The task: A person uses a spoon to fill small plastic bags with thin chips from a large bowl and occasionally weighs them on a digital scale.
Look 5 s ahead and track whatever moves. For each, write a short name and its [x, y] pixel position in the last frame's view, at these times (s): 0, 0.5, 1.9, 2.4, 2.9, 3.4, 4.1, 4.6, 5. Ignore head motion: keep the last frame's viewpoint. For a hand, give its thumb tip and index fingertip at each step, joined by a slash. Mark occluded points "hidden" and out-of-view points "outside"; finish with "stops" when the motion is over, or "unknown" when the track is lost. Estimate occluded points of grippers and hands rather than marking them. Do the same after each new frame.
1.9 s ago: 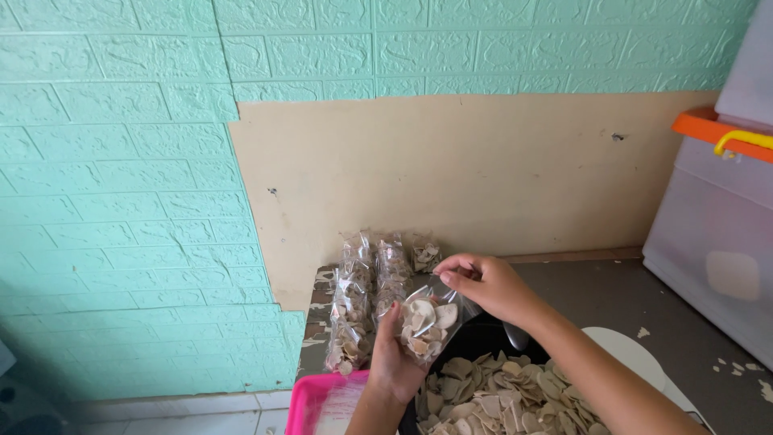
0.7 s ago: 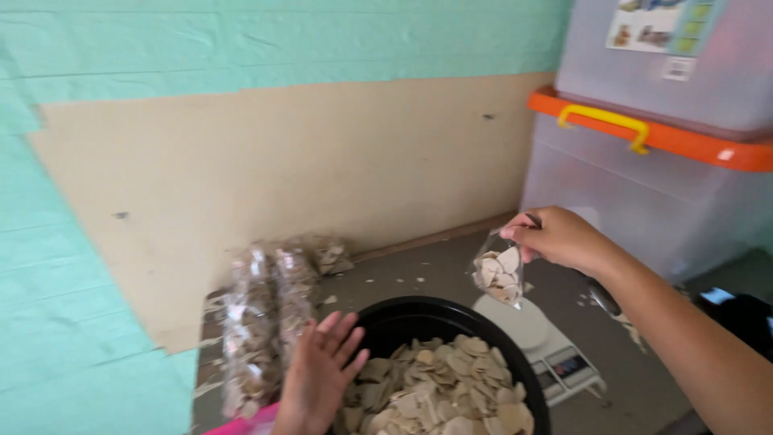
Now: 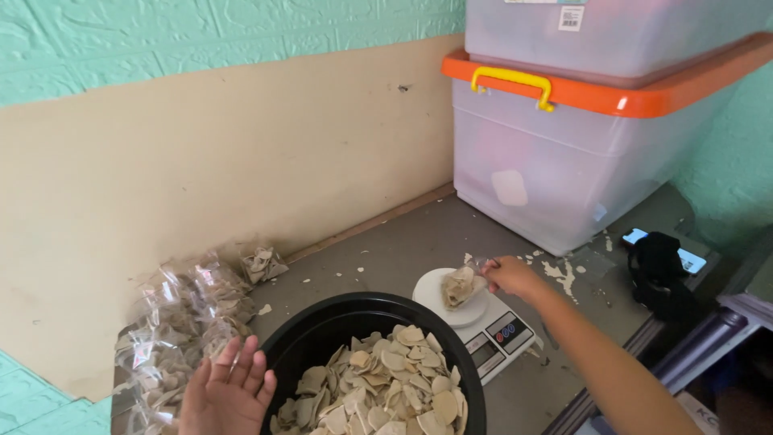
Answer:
small clear bag of chips: [461, 285] [446, 289] [402, 262] [246, 263] [236, 266] [242, 271] stops
metal spoon: [555, 302] [582, 320] hidden hidden hidden hidden [361, 289] stops
left hand: [206, 360]/[237, 343] [205, 363]/[235, 345] [240, 363]/[266, 347] [300, 379]/[304, 364] [289, 375]/[298, 365] [222, 364]/[226, 356] outside outside outside
right hand: [484, 269]/[483, 276] [514, 264]/[508, 269] [404, 251]/[409, 256] [257, 256]/[260, 261] [249, 255]/[240, 243] [240, 263]/[237, 262] [282, 317]/[310, 322] stops

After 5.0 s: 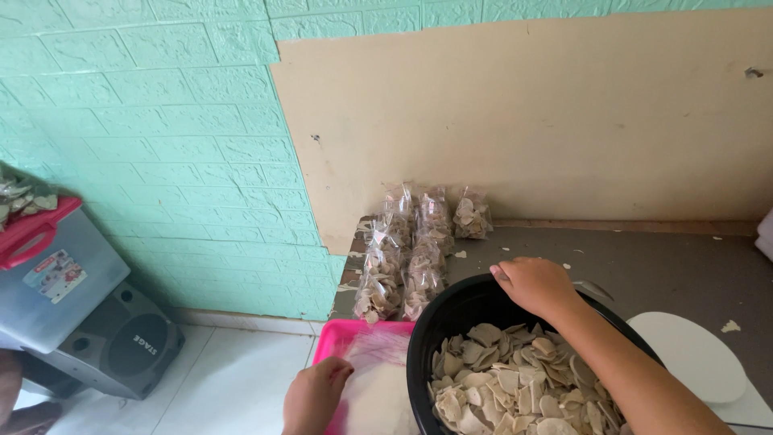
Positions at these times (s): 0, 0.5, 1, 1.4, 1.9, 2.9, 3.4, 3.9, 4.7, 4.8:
small clear plastic bag: [374, 372] [359, 365] [515, 338] [500, 328] [505, 325] [489, 312] [448, 268] [462, 277] [456, 272] [456, 270]
metal spoon: [589, 288] [588, 286] [586, 288] [569, 239] [547, 241] [511, 283] [481, 247] [496, 259] [560, 239] [557, 253]
left hand: [346, 372]/[348, 374] [328, 352]/[337, 344] [497, 318]/[498, 321] [496, 319]/[498, 326] [492, 318]/[497, 317] [446, 279]/[468, 273] [418, 270]/[440, 263] [427, 271]/[460, 268] [415, 273]/[454, 268] [414, 275]/[449, 265]
right hand: [495, 271]/[511, 287] [495, 271]/[503, 283] [489, 269]/[503, 284] [602, 240]/[572, 220] [612, 198]/[586, 210] [539, 231]/[527, 252] [534, 232]/[509, 235] [534, 247]/[518, 242] [614, 208]/[594, 207] [590, 214]/[574, 215]

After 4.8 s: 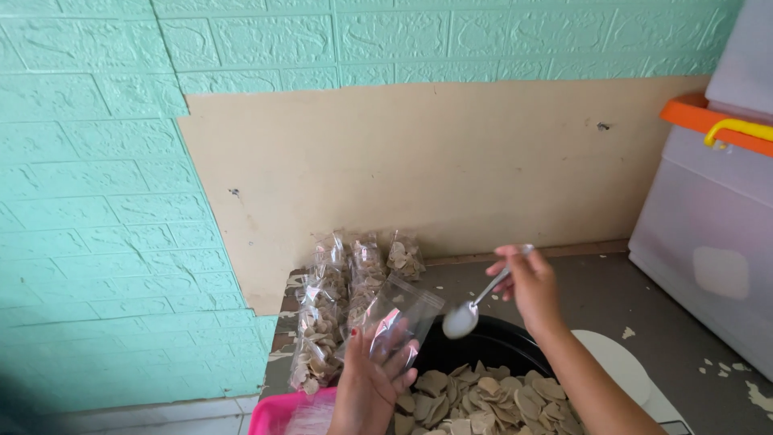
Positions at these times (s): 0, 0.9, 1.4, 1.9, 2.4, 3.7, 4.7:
small clear plastic bag: [396, 323] [396, 327] [398, 328] [389, 324] [374, 327] [394, 338] [393, 327]
metal spoon: [487, 291] [439, 331] [430, 342] [428, 347] [449, 335] [479, 284] [452, 333]
left hand: [353, 335]/[388, 317] [354, 335]/[391, 323] [353, 337]/[388, 325] [347, 335]/[380, 323] [336, 338]/[368, 319] [353, 334]/[391, 313] [352, 333]/[389, 316]
right hand: [510, 252]/[496, 253] [440, 303]/[430, 305] [430, 315]/[421, 321] [435, 312]/[426, 323] [452, 302]/[443, 308] [499, 238]/[491, 242] [444, 310]/[439, 317]

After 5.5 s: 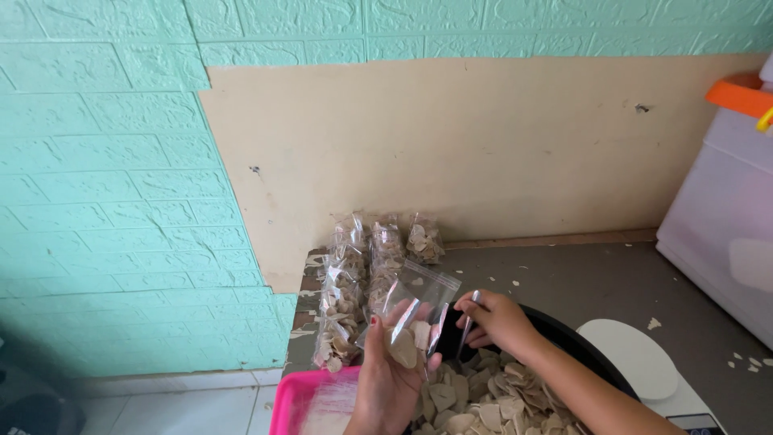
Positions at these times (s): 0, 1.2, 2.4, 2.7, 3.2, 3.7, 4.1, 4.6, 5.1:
metal spoon: [465, 329] [464, 339] [468, 330] [487, 308] [487, 230] [513, 248] [451, 326] [461, 338] [463, 336]
right hand: [463, 300]/[456, 310] [462, 305]/[456, 318] [477, 292]/[467, 300] [501, 273]/[488, 277] [505, 192]/[493, 195] [550, 202]/[535, 207] [461, 313]/[448, 306] [464, 306]/[455, 315] [472, 302]/[462, 312]

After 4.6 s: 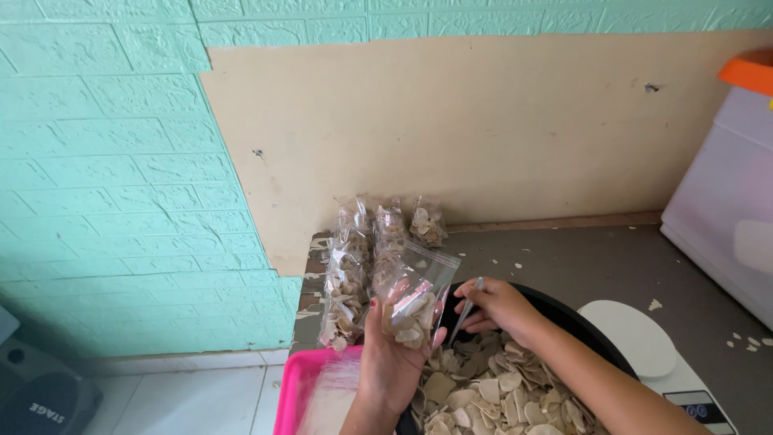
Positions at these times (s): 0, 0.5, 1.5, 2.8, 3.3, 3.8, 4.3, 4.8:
small clear plastic bag: [414, 296] [413, 297] [413, 300] [390, 298] [382, 295] [398, 294] [401, 295] [404, 297]
metal spoon: [461, 318] [463, 316] [511, 258] [466, 315] [466, 313] [462, 320] [461, 320] [470, 312]
left hand: [377, 300]/[407, 281] [376, 300]/[406, 280] [374, 302]/[402, 282] [385, 308]/[398, 284] [371, 307]/[389, 284] [388, 306]/[401, 288] [381, 304]/[404, 285] [377, 305]/[393, 278]
right hand: [465, 287]/[456, 295] [472, 283]/[462, 293] [530, 222]/[518, 225] [467, 293]/[455, 286] [468, 289]/[458, 292] [465, 290]/[456, 297] [464, 289]/[455, 297] [476, 294]/[461, 286]

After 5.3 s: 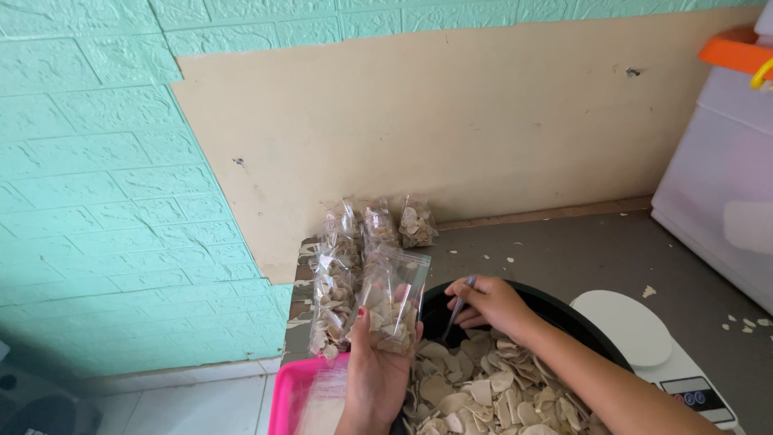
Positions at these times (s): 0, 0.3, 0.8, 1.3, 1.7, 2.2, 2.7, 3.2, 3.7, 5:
metal spoon: [454, 314] [455, 315] [452, 313] [452, 314] [460, 311] [500, 251] [464, 212] [458, 308] stops
left hand: [362, 311]/[378, 284] [363, 311]/[381, 283] [363, 313]/[380, 284] [364, 310]/[384, 284] [360, 310]/[379, 284] [364, 310]/[385, 283] [369, 307]/[400, 288] [362, 307]/[391, 284] [370, 308]/[398, 288] [360, 311]/[391, 289]
right hand: [455, 286]/[447, 294] [454, 288]/[446, 298] [460, 281]/[449, 291] [460, 282]/[447, 292] [471, 275]/[460, 283] [523, 213]/[508, 219] [496, 164]/[484, 166] [454, 287]/[443, 284] [450, 282]/[445, 295] [463, 277]/[452, 289]

